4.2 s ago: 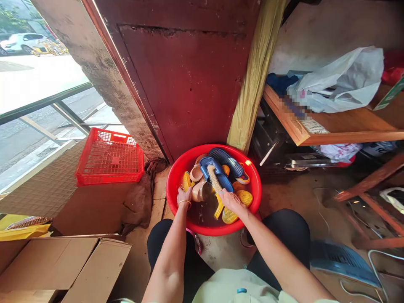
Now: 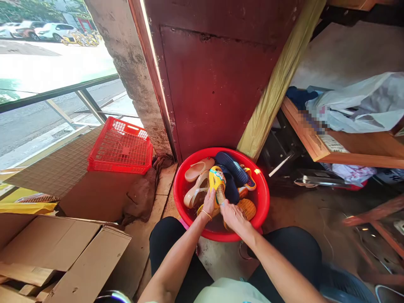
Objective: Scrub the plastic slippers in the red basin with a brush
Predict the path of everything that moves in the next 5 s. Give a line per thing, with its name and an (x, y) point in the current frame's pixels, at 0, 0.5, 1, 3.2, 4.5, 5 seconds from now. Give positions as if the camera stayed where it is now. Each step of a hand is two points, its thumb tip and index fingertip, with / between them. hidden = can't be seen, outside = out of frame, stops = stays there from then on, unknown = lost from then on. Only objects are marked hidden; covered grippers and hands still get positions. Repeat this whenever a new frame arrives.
scrub brush with pale bristles: (220, 195) (222, 201) (262, 187) (257, 189) (221, 182) (221, 177)
yellow clog slipper with green cartoon: (246, 210) (246, 210) (246, 210) (252, 215) (216, 192) (217, 186)
right hand: (224, 208)/(225, 206) (229, 214)/(229, 215) (264, 201)/(263, 209) (255, 199)/(255, 200) (231, 199)/(230, 190) (232, 195)/(230, 186)

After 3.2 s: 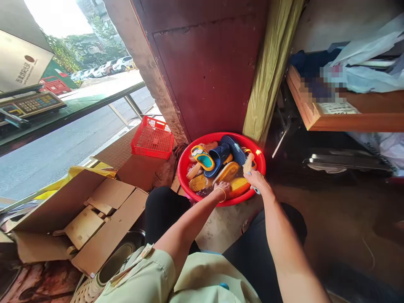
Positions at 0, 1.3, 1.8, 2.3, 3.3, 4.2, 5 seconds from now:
scrub brush with pale bristles: (249, 166) (213, 158) (214, 155) (215, 152) (209, 160) stops
yellow clog slipper with green cartoon: (238, 187) (207, 165) (208, 160) (207, 161) hidden (208, 156) (209, 157)
left hand: (233, 196)/(232, 185) (206, 158)/(213, 161) stops
right hand: (245, 174)/(248, 177) (219, 172)/(221, 165) (222, 170)/(222, 162) (222, 169)/(223, 162) (218, 173)/(217, 165) (216, 172)/(215, 164) (220, 170)/(219, 163)

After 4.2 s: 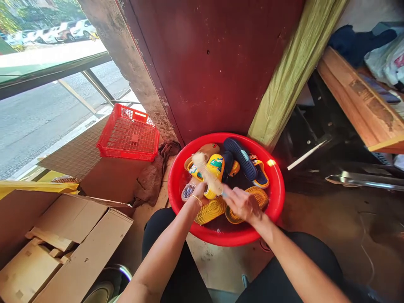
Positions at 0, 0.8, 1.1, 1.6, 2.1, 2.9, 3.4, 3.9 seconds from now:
scrub brush with pale bristles: (208, 177) (210, 175) (239, 156) (242, 160) (223, 189) (224, 195) (221, 190) (218, 178)
yellow clog slipper with green cartoon: (215, 173) (216, 173) (218, 178) (218, 171) (215, 169) (211, 167) stops
left hand: (214, 177)/(221, 178) (214, 179)/(220, 180) (218, 178)/(222, 178) (214, 174)/(212, 167) unknown
right hand: (228, 198)/(224, 184) (231, 192)/(229, 180) (245, 180)/(244, 170) (251, 184)/(250, 174) (236, 205)/(233, 194) (238, 211)/(231, 205) (235, 203)/(228, 200) (223, 185)/(219, 184)

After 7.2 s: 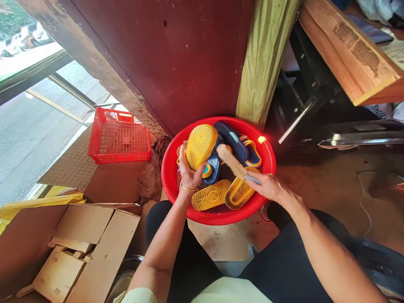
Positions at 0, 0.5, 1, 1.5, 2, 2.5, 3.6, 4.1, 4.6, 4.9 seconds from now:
scrub brush with pale bristles: (235, 165) (234, 153) (223, 152) (211, 160) (229, 146) (226, 147) (222, 152) (220, 153) (214, 155) (234, 146)
yellow clog slipper with green cartoon: hidden (196, 147) (197, 158) (177, 158) stops
yellow cartoon slipper with teal insole: (211, 195) (211, 195) (211, 195) (217, 196) (212, 170) (205, 160) (210, 164) (209, 165) (209, 168) (210, 162)
right hand: (247, 183)/(242, 176) (245, 173)/(242, 164) (231, 173)/(231, 165) (225, 176)/(223, 167) (236, 168)/(236, 162) (234, 172)/(233, 163) (231, 174)/(230, 166) (226, 180)/(225, 172) (223, 176)/(225, 170) (235, 165)/(236, 162)

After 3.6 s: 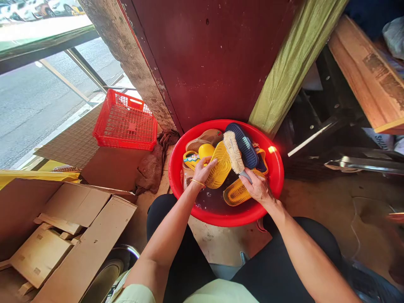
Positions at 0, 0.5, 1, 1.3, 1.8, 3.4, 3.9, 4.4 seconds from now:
scrub brush with pale bristles: (235, 155) (233, 156) (226, 157) (246, 152) (225, 155) (231, 170) (221, 155) (226, 152)
yellow cartoon slipper with teal insole: (219, 165) (219, 166) (219, 169) (221, 163) (225, 165) hidden (213, 157) (216, 160)
left hand: (218, 161)/(215, 160) (214, 160)/(213, 159) (214, 161)/(213, 161) (213, 160)/(213, 161) (228, 177)/(220, 159) unknown
right hand: (242, 178)/(240, 170) (236, 183)/(235, 175) (233, 179)/(234, 173) (246, 170)/(245, 168) (233, 178)/(231, 169) (240, 183)/(237, 173) (231, 175)/(229, 162) (234, 175)/(233, 162)

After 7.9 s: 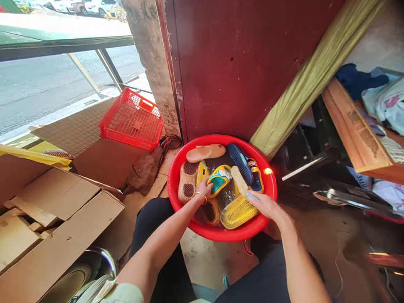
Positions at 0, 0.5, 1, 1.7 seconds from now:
scrub brush with pale bristles: (241, 183) (234, 172) (255, 169) (263, 167)
yellow cartoon slipper with teal insole: (218, 180) (222, 179) (221, 161) (225, 166)
left hand: (214, 185)/(213, 179) (218, 186)/(215, 178) (218, 172)/(212, 160) (250, 224)/(250, 206)
right hand: (249, 199)/(246, 193) (241, 190)/(239, 182) (258, 189)/(257, 180) (264, 185)/(259, 182)

